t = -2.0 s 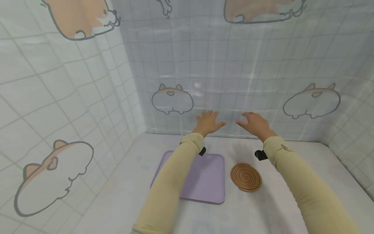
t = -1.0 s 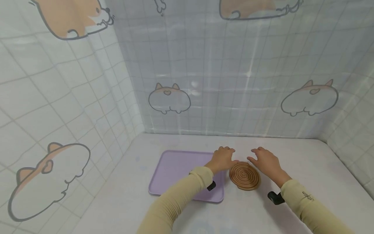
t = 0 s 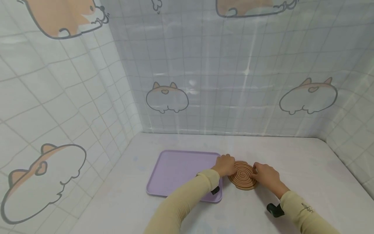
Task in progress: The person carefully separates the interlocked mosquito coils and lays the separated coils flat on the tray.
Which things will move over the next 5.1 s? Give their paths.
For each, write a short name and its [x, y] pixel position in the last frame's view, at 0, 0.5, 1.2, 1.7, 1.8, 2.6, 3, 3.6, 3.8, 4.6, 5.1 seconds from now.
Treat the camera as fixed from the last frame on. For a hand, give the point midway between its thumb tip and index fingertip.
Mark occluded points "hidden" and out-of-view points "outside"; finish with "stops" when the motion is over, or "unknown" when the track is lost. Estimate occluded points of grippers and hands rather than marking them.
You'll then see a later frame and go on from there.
brown spiral mosquito coil: [243, 175] [242, 175] [241, 166] [234, 160] [233, 159] [225, 155] [225, 152] [223, 151] stops
brown spiral mosquito coil: [244, 176] [244, 175] [242, 167] [236, 161] [234, 160] [226, 155] stops
left hand: [230, 171] [230, 168] [230, 159] [221, 152] [218, 151] [206, 149] [205, 148] [208, 147] [210, 146] [211, 147] [213, 148]
right hand: [249, 176] [250, 176] [248, 167] [243, 159] [242, 157] [235, 152] [236, 150] [234, 151] [233, 151] [226, 153] [226, 155]

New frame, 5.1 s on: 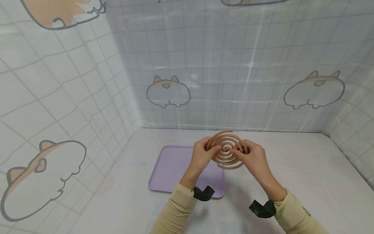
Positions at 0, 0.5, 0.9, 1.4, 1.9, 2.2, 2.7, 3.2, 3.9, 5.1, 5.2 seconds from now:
brown spiral mosquito coil: [224, 149] [224, 148] [224, 148] [223, 148] [222, 152] [221, 151] [215, 148] [216, 145] [212, 140] [209, 148] [208, 149]
brown spiral mosquito coil: [228, 151] [228, 151] [228, 151] [229, 151] [227, 154] [229, 154] [234, 153] [237, 148] [234, 140] [237, 148] [237, 149]
left hand: [216, 145] [214, 143] [214, 145] [210, 139] [224, 142] [218, 143] [206, 147] [203, 143] [199, 141] [196, 143] [195, 144]
right hand: [229, 152] [229, 151] [228, 150] [227, 148] [225, 150] [227, 151] [233, 150] [238, 147] [243, 145] [247, 149] [247, 150]

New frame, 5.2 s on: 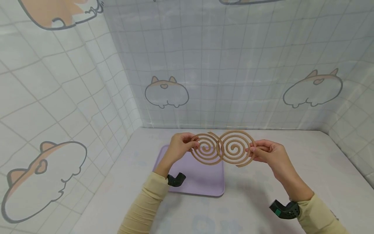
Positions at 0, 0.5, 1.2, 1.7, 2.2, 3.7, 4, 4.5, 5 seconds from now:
brown spiral mosquito coil: [207, 148] [199, 151] [175, 154] [174, 156] [174, 163] [172, 164] stops
brown spiral mosquito coil: [236, 148] [237, 150] [240, 150] [240, 149] [241, 150] [208, 165] [203, 169] [202, 171] hidden
left hand: [194, 143] [188, 145] [167, 154] [166, 163] [167, 175] [169, 175] [179, 170] [185, 171] unknown
right hand: [246, 148] [247, 150] [250, 149] [250, 150] [250, 150] [212, 162] [207, 165] [207, 163] unknown

